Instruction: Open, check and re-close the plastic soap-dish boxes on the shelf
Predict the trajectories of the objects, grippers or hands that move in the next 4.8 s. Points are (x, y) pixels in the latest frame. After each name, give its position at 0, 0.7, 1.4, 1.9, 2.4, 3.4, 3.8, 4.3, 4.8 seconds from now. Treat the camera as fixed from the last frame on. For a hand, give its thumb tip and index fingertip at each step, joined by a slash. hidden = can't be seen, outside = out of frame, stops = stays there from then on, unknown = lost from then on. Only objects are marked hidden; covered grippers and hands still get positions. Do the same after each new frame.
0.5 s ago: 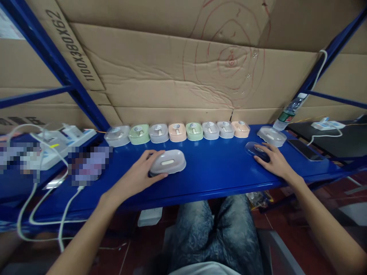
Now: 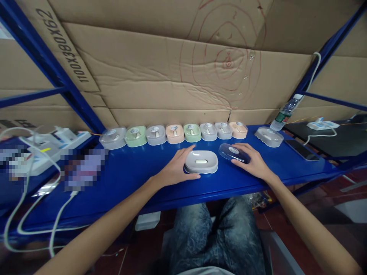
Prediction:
grey soap dish body: (201, 162) (199, 163) (199, 163) (201, 166) (236, 154) (258, 135) stops
clear oval lid: (233, 154) (199, 158) (199, 159) (201, 162) (237, 150) (258, 131) stops
peach soap dish body: (239, 131) (239, 131) (239, 131) (239, 131) (239, 131) (239, 131) (239, 131) (237, 129) (231, 159)
clear oval lid: (239, 127) (239, 127) (239, 127) (239, 127) (239, 127) (239, 127) (239, 127) (238, 126) (232, 154)
left hand: (200, 176)/(196, 145) (197, 173)/(191, 143) (196, 173)/(192, 146) (196, 173)/(194, 147) (198, 175)/(193, 144) (197, 170)/(196, 155) (196, 169)/(196, 155) (196, 167)/(195, 155) (198, 170)/(197, 152)
right hand: (232, 160)/(231, 146) (203, 170)/(198, 154) (202, 173)/(197, 157) (199, 175)/(196, 154) (233, 157)/(239, 145) (255, 138)/(265, 130) (255, 129)/(263, 127) (236, 137)/(237, 128) (235, 165)/(237, 158)

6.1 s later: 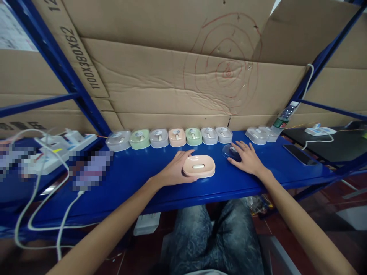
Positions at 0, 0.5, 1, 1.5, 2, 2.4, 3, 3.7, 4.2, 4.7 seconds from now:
peach soap dish body: (199, 167) (197, 167) (203, 153) (212, 146) (203, 154) (200, 163) (198, 165) stops
clear oval lid: (233, 151) (235, 154) (235, 154) (235, 154) (235, 154) (235, 154) (235, 154) (234, 154) (200, 158) (198, 161)
left hand: (196, 180)/(197, 151) (196, 180)/(193, 149) (196, 180)/(191, 146) (192, 180)/(192, 148) (193, 179)/(192, 148) (193, 179)/(190, 148) (194, 179)/(192, 150) (195, 177)/(192, 150) (196, 178)/(192, 148) (197, 178)/(195, 150)
right hand: (228, 159)/(230, 144) (196, 181)/(191, 158) (205, 156)/(201, 150) (218, 141)/(209, 142) (208, 156)/(207, 143) (202, 173)/(202, 145) (198, 179)/(195, 153) (234, 161)/(231, 150) (207, 164)/(202, 150) (202, 174)/(196, 158)

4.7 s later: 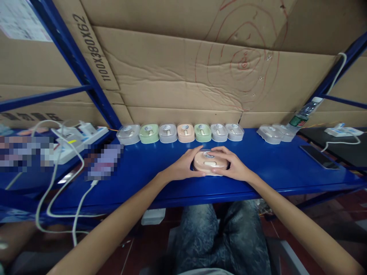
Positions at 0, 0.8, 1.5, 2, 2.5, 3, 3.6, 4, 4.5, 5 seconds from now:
peach soap dish body: (210, 163) (211, 164) (229, 159) (256, 140) (252, 132) (251, 129) (255, 133) stops
clear oval lid: (211, 159) (211, 160) (230, 155) (256, 137) (252, 129) (252, 126) (255, 129) stops
grey soap dish body: (235, 133) (235, 133) (235, 133) (235, 133) (235, 133) (235, 133) (236, 158) (211, 169) (210, 169) (209, 163)
clear oval lid: (235, 129) (235, 129) (235, 129) (235, 129) (235, 129) (235, 129) (237, 154) (212, 164) (218, 158) (237, 150)
right hand: (213, 172)/(206, 154) (213, 175)/(205, 156) (231, 171)/(230, 151) (254, 147)/(265, 136) (251, 136)/(260, 128) (243, 135)/(250, 123) (237, 166)/(241, 156) (213, 180)/(210, 163) (220, 172)/(217, 153) (237, 159)/(238, 145)

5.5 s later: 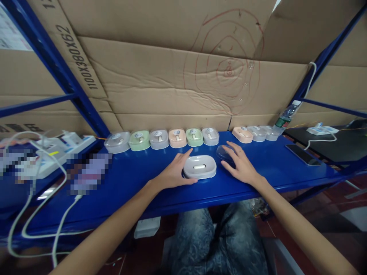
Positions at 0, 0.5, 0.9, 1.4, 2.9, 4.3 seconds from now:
grey soap dish body: (200, 167) (200, 166) (209, 151) (210, 149) (201, 167) (201, 167)
right hand: (222, 162)/(221, 146) (201, 180)/(198, 156) (215, 149)/(210, 149) (217, 147)/(209, 149) (201, 179)/(200, 159) (226, 160)/(225, 147)

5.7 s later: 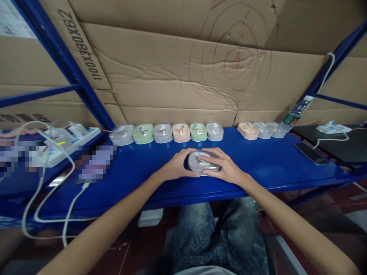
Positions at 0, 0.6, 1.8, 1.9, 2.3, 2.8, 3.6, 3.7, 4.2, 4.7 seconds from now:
grey soap dish body: (204, 163) (203, 164) (234, 133) (234, 132) (231, 130) (237, 131) stops
clear oval lid: (204, 159) (204, 160) (235, 130) (234, 128) (231, 126) (236, 127) stops
grey soap dish body: (214, 133) (214, 133) (214, 133) (214, 133) (214, 133) (222, 148) (212, 168) (211, 167) (210, 163) (208, 164)
clear oval lid: (214, 128) (214, 128) (214, 128) (214, 128) (214, 128) (222, 144) (216, 161) (223, 154) (235, 153) (238, 154)
left hand: (200, 176)/(199, 152) (202, 175)/(200, 151) (201, 170)/(201, 154) (200, 170)/(201, 154) (200, 169)/(200, 154) (200, 166)/(200, 153) (210, 180)/(203, 143) (210, 179)/(203, 143) (209, 175)/(204, 147) (205, 177)/(203, 147)
right hand: (204, 174)/(198, 157) (205, 176)/(199, 157) (234, 139)/(239, 129) (230, 136)/(239, 128) (226, 133)/(232, 122) (221, 156)/(226, 150) (216, 164)/(216, 155) (225, 157)/(223, 150) (232, 159)/(238, 147) (207, 179)/(205, 156)

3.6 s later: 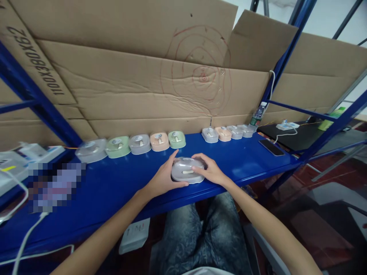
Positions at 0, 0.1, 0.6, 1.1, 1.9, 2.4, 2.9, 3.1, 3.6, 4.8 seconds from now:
grey soap dish body: (188, 172) (187, 171) (186, 167) (184, 168) (210, 141) (230, 145) (237, 151) (237, 151) (233, 151) (185, 169)
clear oval lid: (190, 164) (197, 157) (209, 155) stops
left hand: (188, 183)/(178, 149) (187, 182)/(179, 150) (187, 179)/(181, 153) (184, 181)/(180, 154) (185, 181)/(179, 152) (184, 180)/(180, 153) (183, 180)/(179, 154) (183, 180)/(180, 154) (184, 180)/(180, 153) (185, 181)/(183, 157)
right hand: (191, 167)/(192, 159) (199, 159)/(198, 154) (208, 161)/(213, 149) (185, 182)/(182, 162) (215, 148)/(215, 141) (229, 149)/(235, 140) (215, 160)/(217, 144) (207, 165)/(207, 149) (230, 155)/(232, 143) (190, 178)/(185, 158)

